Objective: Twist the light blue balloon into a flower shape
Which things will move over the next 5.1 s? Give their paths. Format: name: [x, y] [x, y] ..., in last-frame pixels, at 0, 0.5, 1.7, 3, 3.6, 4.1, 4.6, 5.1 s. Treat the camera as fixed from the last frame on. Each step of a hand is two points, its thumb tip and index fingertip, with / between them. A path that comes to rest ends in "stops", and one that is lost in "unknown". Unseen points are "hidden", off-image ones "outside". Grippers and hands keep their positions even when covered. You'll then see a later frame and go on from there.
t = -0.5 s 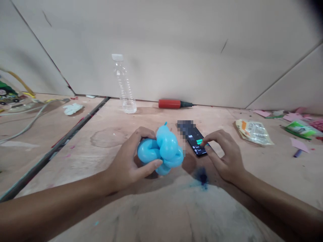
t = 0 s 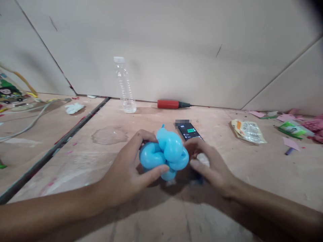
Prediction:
light blue twisted balloon: [165, 153] [155, 172] [151, 165] [152, 164] [152, 165] [152, 165] [152, 165] [151, 157]
black smartphone: [188, 132] [188, 132] [191, 126] stops
left hand: [163, 162]/[157, 144] [154, 180]/[150, 157] [150, 168]/[151, 151] [151, 168]/[151, 150] [149, 170]/[151, 150] [148, 169]/[150, 151] [153, 174]/[151, 150] [150, 167]/[147, 148]
right hand: [188, 160]/[184, 150] [158, 187]/[159, 172] [189, 135]/[197, 117] [204, 137]/[200, 134] stops

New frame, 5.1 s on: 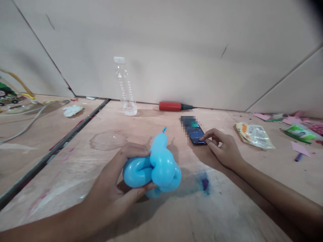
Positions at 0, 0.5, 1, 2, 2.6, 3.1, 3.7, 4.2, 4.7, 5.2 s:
light blue twisted balloon: [154, 168] [151, 166] [148, 166] [151, 171] [150, 162] [155, 160] [156, 161] stops
left hand: [152, 179]/[149, 158] [149, 173]/[147, 151] [148, 172]/[148, 141] [153, 185]/[154, 155] [149, 171]/[142, 144] [149, 169]/[141, 147] [149, 168]/[140, 144] [149, 165]/[141, 145] stops
right hand: [209, 141]/[204, 140] [209, 141]/[204, 140] [209, 141]/[204, 140] [210, 141]/[204, 140] [210, 141]/[204, 141] [209, 141]/[204, 140] [209, 140]/[205, 140] [208, 135]/[204, 128] stops

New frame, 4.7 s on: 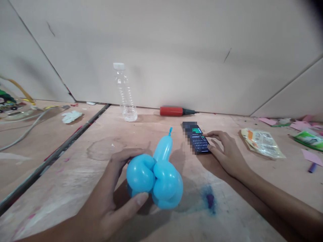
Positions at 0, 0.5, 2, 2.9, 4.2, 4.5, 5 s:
light blue twisted balloon: [155, 177] [156, 178] [156, 180] [154, 185] [155, 184] [156, 183] [156, 170]
left hand: [151, 185]/[141, 158] [148, 184]/[141, 159] [146, 189]/[142, 160] [150, 208]/[139, 170] [149, 200]/[141, 166] [150, 200]/[142, 166] [147, 184]/[146, 154]
right hand: [210, 144]/[206, 136] [212, 143]/[208, 137] [213, 143]/[208, 136] [156, 230]/[159, 187] [172, 208]/[172, 167] [159, 215]/[164, 172] [164, 191]/[163, 159]

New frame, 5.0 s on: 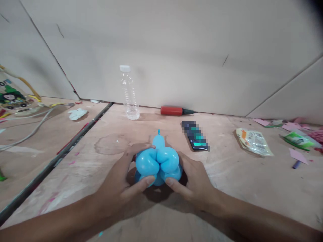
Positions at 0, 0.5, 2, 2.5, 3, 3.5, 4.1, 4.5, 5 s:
light blue twisted balloon: [158, 163] [161, 165] [169, 166] [156, 185] [159, 184] [167, 160] [164, 176] [163, 176] [160, 170]
left hand: [151, 175]/[150, 149] [159, 185]/[149, 150] [152, 185]/[157, 171] [166, 199]/[164, 164] [160, 204]/[164, 167] [155, 176]/[149, 159] [165, 188]/[154, 167] [161, 184]/[155, 167] [157, 165]/[150, 158]
right hand: [165, 181]/[164, 154] [164, 190]/[168, 157] [176, 175]/[185, 163] [173, 198]/[167, 196] [174, 198]/[171, 186] [182, 192]/[181, 181] [159, 196]/[174, 148] [171, 192]/[175, 156] [155, 204]/[178, 146]

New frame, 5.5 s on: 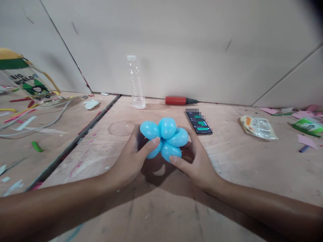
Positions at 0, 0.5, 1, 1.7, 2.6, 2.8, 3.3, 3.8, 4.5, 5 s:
light blue twisted balloon: [165, 138] [166, 138] [166, 141] [171, 155] [164, 153] [165, 156] [162, 147] stops
left hand: [159, 136]/[154, 133] [165, 141]/[154, 134] [165, 144]/[153, 126] [169, 153]/[167, 141] [171, 156]/[164, 136] [169, 153]/[165, 139] [168, 152]/[156, 127] [167, 151]/[159, 135] [165, 157]/[162, 137] [163, 149]/[158, 132]
right hand: [167, 157]/[176, 130] [174, 152]/[179, 130] [173, 156]/[178, 127] [180, 147]/[177, 131] [167, 161]/[170, 143] [171, 157]/[172, 142] [165, 164]/[167, 145] [172, 157]/[169, 149] [174, 160]/[171, 143] [189, 148]/[182, 133]

